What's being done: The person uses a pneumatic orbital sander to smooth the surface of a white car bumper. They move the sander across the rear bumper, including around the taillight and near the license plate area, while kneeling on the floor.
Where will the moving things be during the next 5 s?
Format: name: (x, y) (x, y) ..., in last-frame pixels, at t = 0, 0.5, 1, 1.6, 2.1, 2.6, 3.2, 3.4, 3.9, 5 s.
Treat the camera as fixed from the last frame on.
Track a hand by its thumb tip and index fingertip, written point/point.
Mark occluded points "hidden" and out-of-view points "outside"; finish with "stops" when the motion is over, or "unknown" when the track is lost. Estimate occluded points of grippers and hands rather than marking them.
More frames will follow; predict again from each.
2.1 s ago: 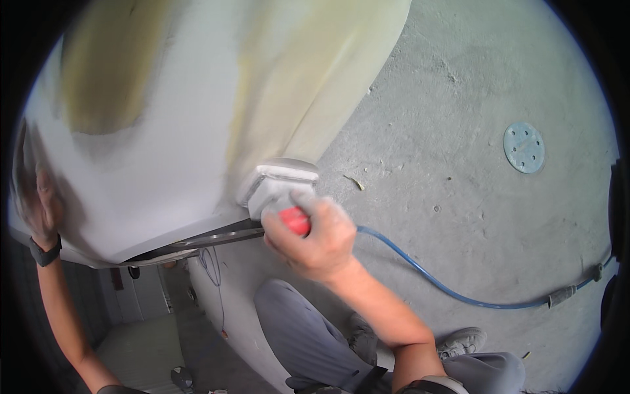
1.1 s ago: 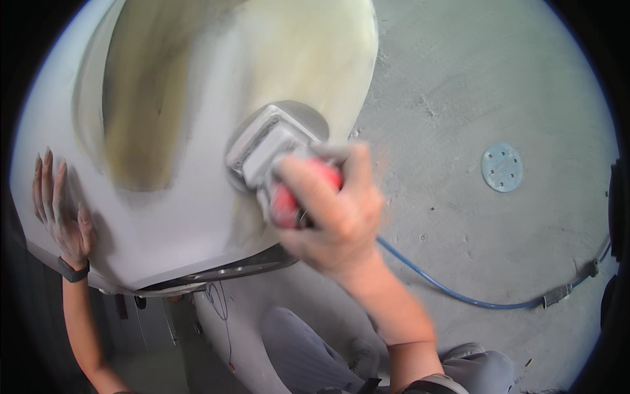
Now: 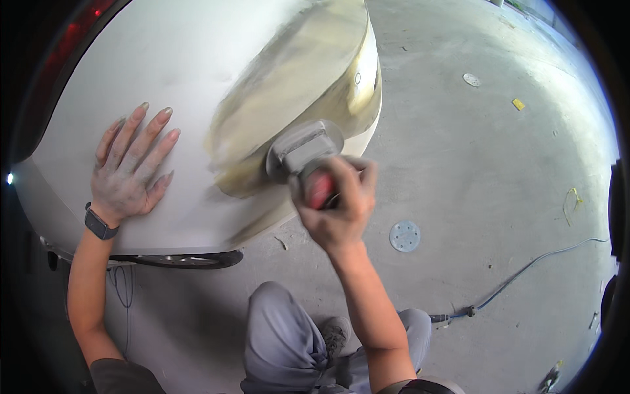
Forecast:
red and grey pneumatic orbital sander: (311, 164) (334, 148) (320, 176) (251, 204) (252, 205) (276, 196) (324, 171) (285, 186) (250, 214) (345, 165)
left hand: (160, 167)/(174, 130) (170, 175)/(185, 144) (152, 169)/(162, 136) (148, 171)/(156, 132) (147, 173)/(153, 132) (150, 167)/(156, 127) (148, 165)/(153, 122) (148, 167)/(153, 124) (154, 166)/(158, 124) (146, 165)/(150, 125)
right hand: (302, 183)/(319, 159) (322, 166)/(348, 143) (308, 190)/(333, 170) (246, 230)/(239, 208) (250, 227)/(241, 208) (264, 226)/(266, 200) (311, 187)/(331, 164) (281, 213)/(284, 191) (251, 233)/(237, 218) (333, 185)/(350, 162)

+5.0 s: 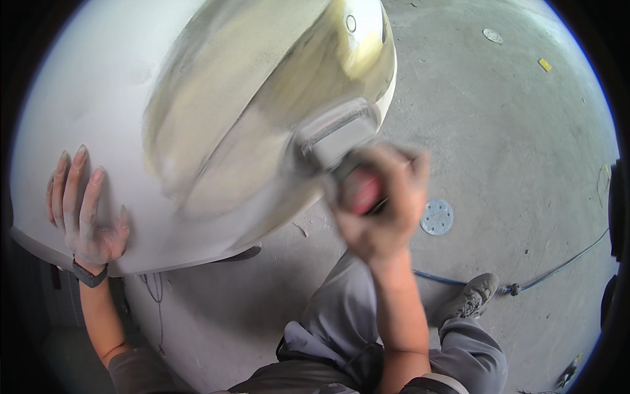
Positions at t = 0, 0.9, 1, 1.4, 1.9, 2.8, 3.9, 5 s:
red and grey pneumatic orbital sander: (346, 156) (328, 119) (251, 171) (367, 92) (443, 121) (316, 69) outside (356, 33)
left hand: (110, 203)/(96, 165) (112, 208)/(98, 165) (113, 207)/(98, 165) (114, 205)/(103, 167) (121, 207)/(113, 170) (88, 198)/(62, 154) (85, 197)/(62, 153) (80, 195)/(57, 158)
right hand: (334, 184)/(351, 152) (311, 158)/(321, 115) (255, 201)/(223, 181) (353, 120)/(386, 72) (423, 130)/(477, 109) (318, 118)/(341, 41) (345, 13)/outside (339, 65)/(388, 12)

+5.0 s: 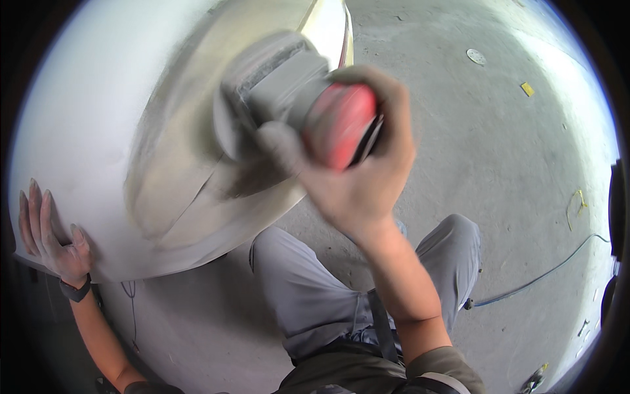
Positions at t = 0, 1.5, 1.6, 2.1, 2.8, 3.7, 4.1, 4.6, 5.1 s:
red and grey pneumatic orbital sander: (298, 103) (375, 105) (372, 118) (278, 211) (263, 217) (250, 227) (329, 169) (360, 120) (347, 152)
right hand: (281, 135)/(334, 79) (352, 109)/(390, 89) (352, 128)/(389, 103) (276, 235)/(281, 206) (266, 245)/(262, 220) (254, 261)/(248, 237) (317, 190)/(343, 157) (347, 139)/(367, 114) (340, 159)/(358, 130)

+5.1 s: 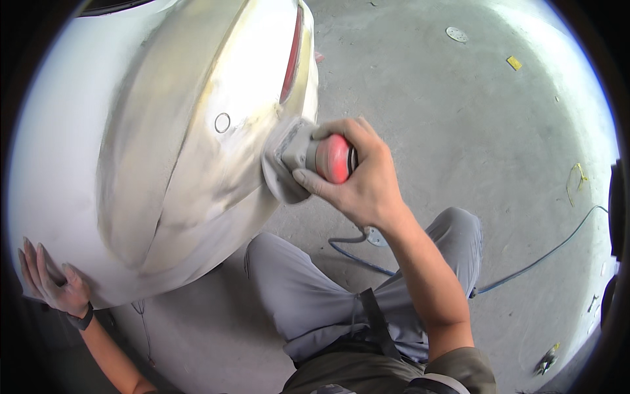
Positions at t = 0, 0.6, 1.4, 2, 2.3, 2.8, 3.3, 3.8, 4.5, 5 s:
red and grey pneumatic orbital sander: (309, 158) (309, 137) (273, 204) (267, 214) (264, 218) (257, 224) (243, 217) (307, 148) (313, 141) (302, 148)
left hand: (54, 261)/(34, 244) (54, 259)/(35, 241) (53, 258)/(33, 243) (54, 261)/(34, 243) (54, 261)/(32, 241) (54, 257)/(33, 239) (57, 260)/(33, 239) (61, 261)/(37, 244) (71, 271)/(42, 243) (115, 277)/(79, 238)
right hand: (302, 167)/(319, 132) (298, 158)/(316, 123) (277, 222)/(287, 183) (270, 232)/(276, 195) (265, 240)/(269, 204) (257, 246)/(255, 210) (258, 245)/(253, 211) (303, 173)/(314, 136) (304, 159)/(315, 116) (301, 171)/(309, 128)

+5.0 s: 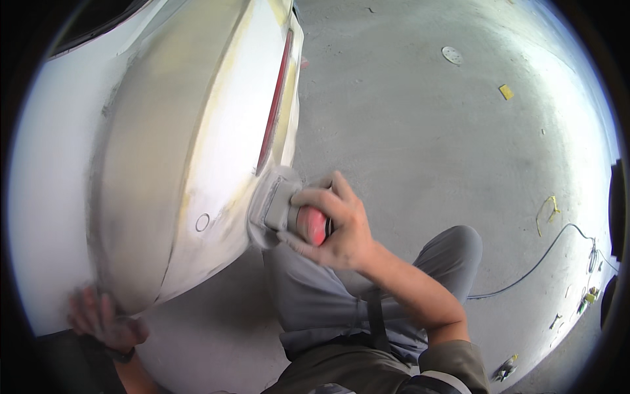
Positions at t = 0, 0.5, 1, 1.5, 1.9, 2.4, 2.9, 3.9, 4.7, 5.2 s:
red and grey pneumatic orbital sander: (290, 213) (275, 231) (268, 210) (282, 177) (288, 127) (291, 99) (281, 151) (272, 213) (265, 259) (279, 200)
left hand: (131, 313)/(97, 289) (137, 312)/(112, 296) (132, 330)/(100, 315) (137, 338)/(102, 325) unknown
right hand: (288, 230)/(298, 197) (279, 251)/(274, 214) (277, 235)/(275, 197) (285, 192)/(287, 150) (289, 126)/(296, 93) (286, 122)/(292, 89) (283, 182)/(282, 143) (273, 249)/(271, 214) (271, 274)/(262, 246) (278, 221)/(285, 183)

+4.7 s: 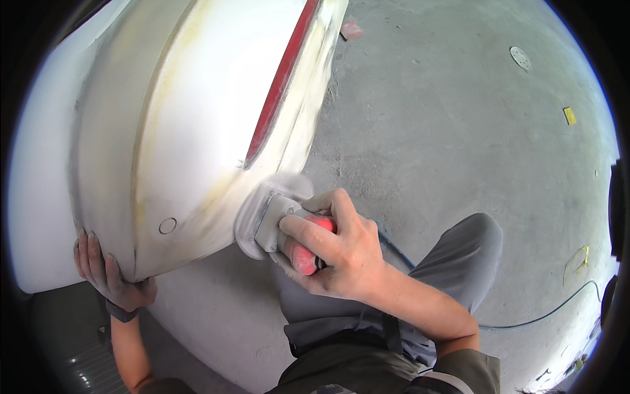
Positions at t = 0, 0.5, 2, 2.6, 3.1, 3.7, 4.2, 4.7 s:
red and grey pneumatic orbital sander: (285, 227) (316, 162) (302, 180) (308, 183) (265, 205) (322, 217) (370, 204) (433, 160)
left hand: (136, 265)/(103, 250) (138, 267)/(104, 251) (134, 267)/(103, 252) (148, 267)/(114, 244) (150, 262)/(123, 233) (158, 251)/(111, 220) (220, 209)/(146, 123) (188, 226)/(111, 163)
right hand: (289, 244)/(284, 212) (311, 186)/(327, 145) (298, 193)/(313, 153) (311, 204)/(317, 168) (275, 235)/(272, 200) (319, 235)/(334, 201) (357, 226)/(394, 186) (449, 149)/(448, 151)

